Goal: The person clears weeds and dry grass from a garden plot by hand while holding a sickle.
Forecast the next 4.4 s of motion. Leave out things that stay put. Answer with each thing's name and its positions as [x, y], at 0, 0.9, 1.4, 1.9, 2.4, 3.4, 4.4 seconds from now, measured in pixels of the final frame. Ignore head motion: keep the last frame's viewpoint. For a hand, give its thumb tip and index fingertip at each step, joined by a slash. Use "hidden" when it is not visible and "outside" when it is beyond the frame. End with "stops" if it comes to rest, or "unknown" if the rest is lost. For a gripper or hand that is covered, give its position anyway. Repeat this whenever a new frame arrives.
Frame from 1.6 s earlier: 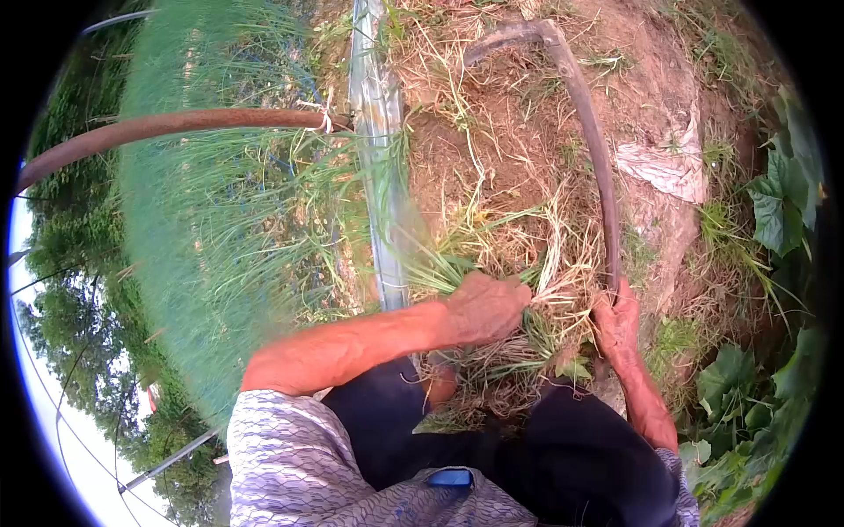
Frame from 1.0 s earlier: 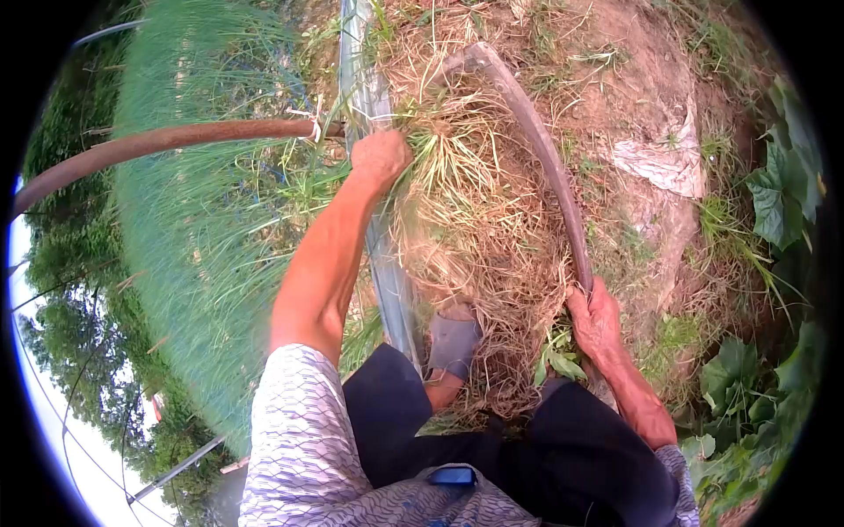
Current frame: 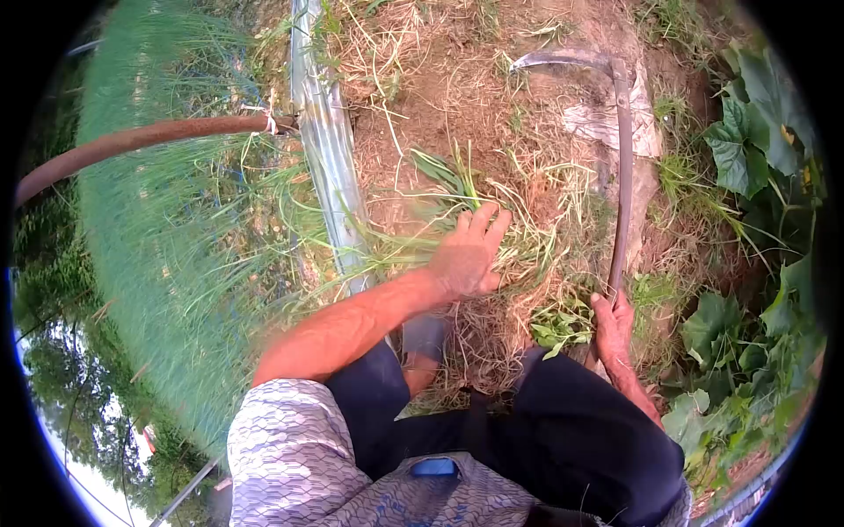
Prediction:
wooden-handled sickle: [625, 165] [612, 179] [624, 55] [539, 97] [531, 94] [601, 101] [596, 108]
leafy green sprig: [561, 327] [543, 339] [555, 272] [553, 214] [547, 209] hidden hidden
bunch of long green grass and weeds: [462, 211] [457, 119] [472, 122] [456, 124] [453, 157] [458, 147] [474, 239]
left hand: [495, 270]/[499, 215] [399, 98]/[397, 82] [391, 99]/[395, 80] [378, 100]/[380, 87] [389, 125]/[392, 108] [394, 170]/[390, 167] [414, 222]/[434, 194]
right hand: [595, 296]/[596, 294] [576, 316]/[580, 314] [600, 249]/[612, 248] [583, 231]/[586, 209] [591, 238]/[580, 223] [628, 252]/[626, 248] [625, 250]/[623, 245]

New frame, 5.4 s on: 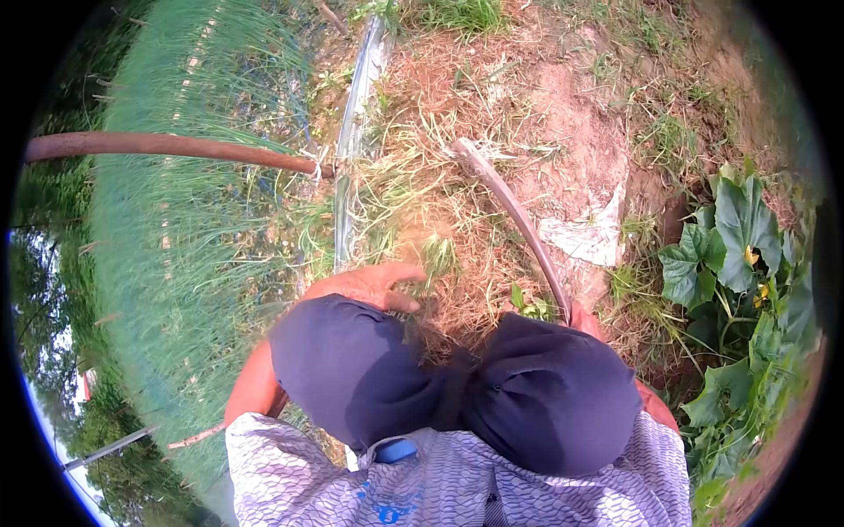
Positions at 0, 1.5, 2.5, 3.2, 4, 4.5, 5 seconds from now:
wooden-handled sickle: [520, 217] [594, 243] [553, 73] [533, 75] [556, 89] [525, 78] [541, 54]
leafy green sprig: [533, 306] [551, 324] [509, 141] [484, 157] [510, 173] [487, 158] [491, 141]
tuft of green weeds: [462, 13] [462, 13] [462, 3] outside [433, 69] [450, 3] outside
left hand: [414, 313]/[421, 276] [478, 150]/[479, 128] [480, 23]/[474, 25] [456, 7]/outside [431, 77]/[429, 73] [444, 8]/[438, 13] outside
right hand: [558, 321]/[566, 313] [573, 353]/[580, 348] [533, 133]/[538, 143] [515, 138]/[520, 149] [539, 157]/[541, 165] [514, 143]/[521, 156] [526, 116]/[530, 122]

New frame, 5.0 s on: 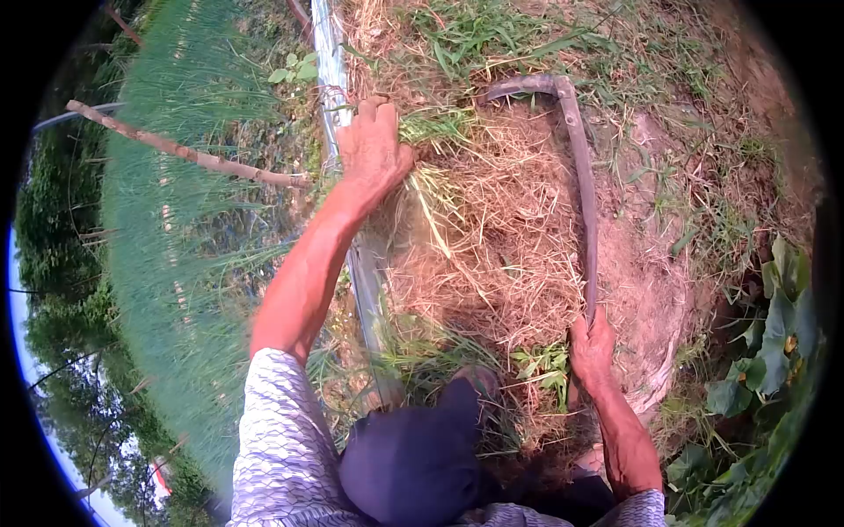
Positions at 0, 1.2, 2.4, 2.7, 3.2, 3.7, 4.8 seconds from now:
wooden-handled sickle: [587, 191] [603, 199] [591, 206] [594, 223] [605, 225] [685, 237] [393, 159]
leafy green sprig: [543, 366] [543, 403] [584, 405] [584, 419] [582, 444] [700, 431] [686, 277]
tuft of green weeds: [422, 134] [393, 194] [482, 233] [484, 376] [437, 292] hidden hidden
left hand: [396, 140]/[392, 107] [393, 199]/[374, 181] [477, 243]/[474, 239] [477, 375]/[490, 351] [482, 339]/[501, 292] [418, 276]/[406, 244] [258, 121]/[299, 120]
right hand: [580, 319]/[584, 318] [583, 328]/[585, 324] [581, 333]/[589, 318] [582, 331]/[588, 312] [599, 334]/[599, 324] [710, 407]/[725, 394] [610, 208]/[621, 206]

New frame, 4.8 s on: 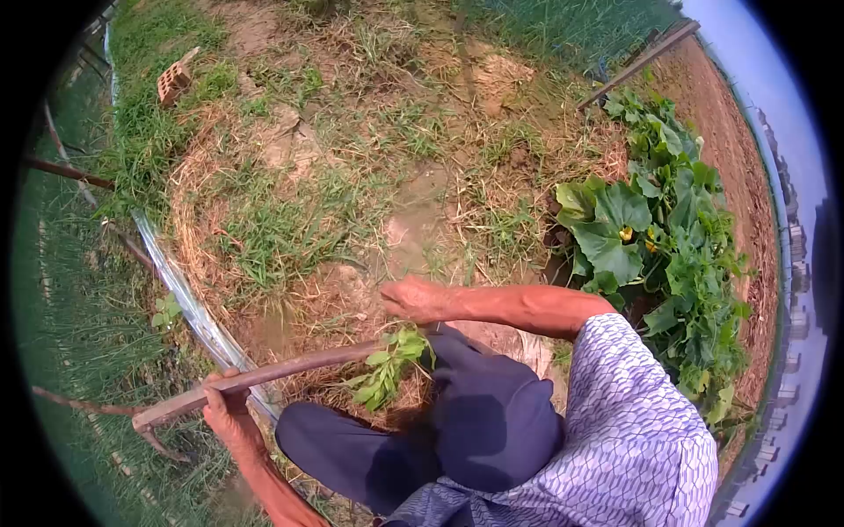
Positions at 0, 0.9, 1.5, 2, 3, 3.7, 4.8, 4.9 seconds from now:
wooden-handled sickle: [270, 373] [291, 478] [311, 473] [311, 482] [253, 402] [227, 202] [374, 204] [409, 223]
leafy green sprig: [390, 365] [354, 296] [347, 225] [353, 236] [353, 236] hidden hidden hidden
left hand: [203, 389]/[215, 375] [224, 491]/[231, 479] [282, 481]/[292, 472] [281, 489]/[293, 479] [263, 401]/[279, 398] [242, 184]/[247, 195] [253, 200]/[248, 211] [253, 202]/[247, 212]
right hand: [390, 313]/[396, 305] [378, 285]/[387, 280] [355, 183]/[345, 168] [374, 196]/[389, 195] [400, 178]/[404, 177] [328, 273]/[338, 279] [422, 264]/[434, 278] [464, 283]/[471, 299]

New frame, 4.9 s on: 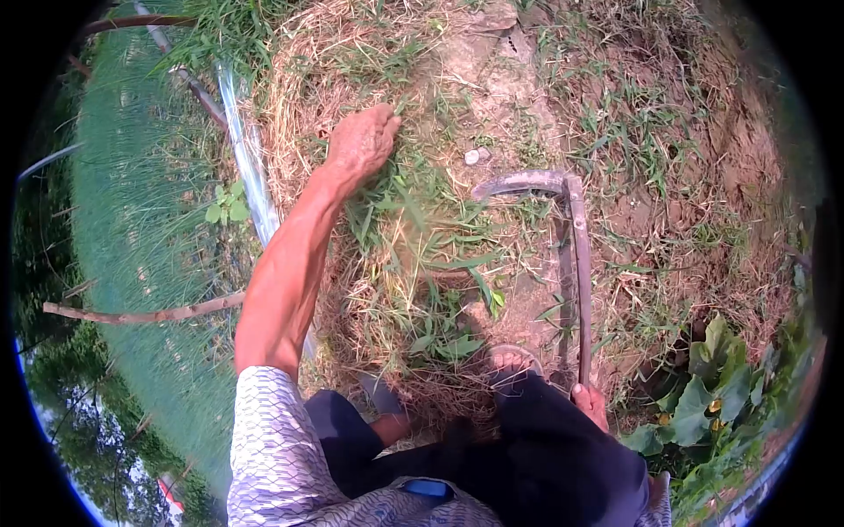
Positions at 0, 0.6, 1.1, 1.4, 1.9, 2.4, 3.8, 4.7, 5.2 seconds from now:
wooden-handled sickle: [582, 257] [526, 173] [580, 158] [550, 253] [559, 268] [505, 162] [607, 163] [476, 212] [503, 246]
handful of broad-bladed green grass: [393, 191] [375, 192] [387, 217] [372, 257] [368, 258] [395, 259] hidden [368, 263] [380, 286]
bundle of dry straw: [290, 105] [290, 105] [290, 105] [290, 105] [290, 105] [290, 105] [471, 321] [401, 370] [401, 370]
left hand: [398, 118]/[383, 126] [357, 213]/[357, 205] [367, 224]/[366, 212] [363, 247]/[365, 235] [389, 247]/[380, 221] [397, 221]/[384, 248] [409, 404]/[415, 396] [358, 230]/[350, 231] [362, 255]/[353, 247]
right hand: [581, 378]/[573, 391] [558, 274]/[565, 286] [569, 294]/[566, 306] [564, 359]/[564, 362] [564, 382]/[567, 383] [529, 293]/[542, 291] [601, 308]/[599, 316] [529, 317]/[543, 314] [546, 359]/[557, 354]

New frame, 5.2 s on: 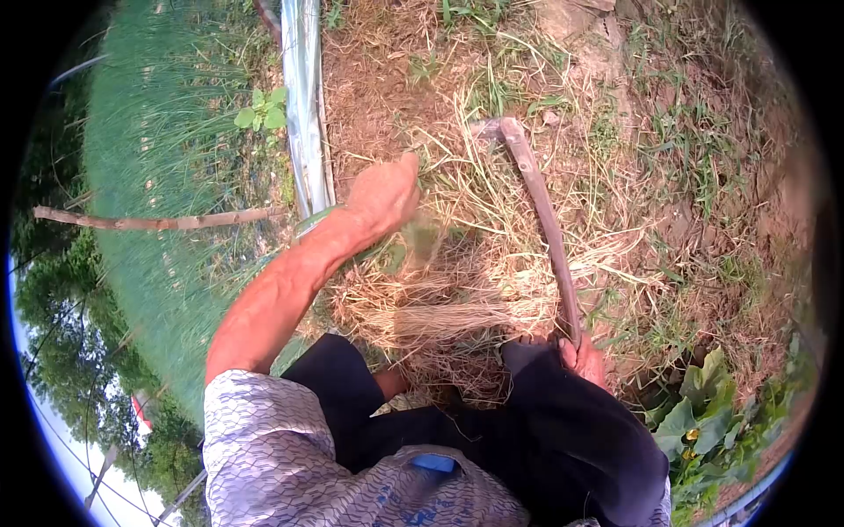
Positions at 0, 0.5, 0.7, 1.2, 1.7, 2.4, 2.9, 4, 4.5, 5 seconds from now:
wooden-handled sickle: [546, 217] [582, 228] [590, 301] [659, 188] [665, 195] [682, 89] [646, 92] [713, 102] [634, 180] [657, 175]
handful of broad-bladed green grass: [419, 227] [445, 254] [461, 327] [353, 35] [493, 0] [365, 186] [375, 205] [389, 240] [424, 221] [288, 138]
bundle of dry straw: [435, 314] [435, 314] [454, 322] [420, 286] stops
left hand: [409, 189]/[401, 178] [427, 271]/[426, 255] [443, 345]/[442, 334] [337, 53]/[352, 23] [482, 18]/[473, 3] [364, 184]/[351, 160] [372, 233]/[359, 217] [360, 258]/[344, 247] [423, 243]/[410, 201] [277, 127]/[235, 63]
right hand: [563, 341]/[573, 339] [580, 347]/[585, 353] [588, 372]/[591, 379] [610, 320]/[609, 326] [601, 320]/[600, 327] [632, 197]/[627, 214] [601, 200]/[603, 219] [649, 179]/[646, 197] [596, 316]/[598, 312] [614, 305]/[615, 309]

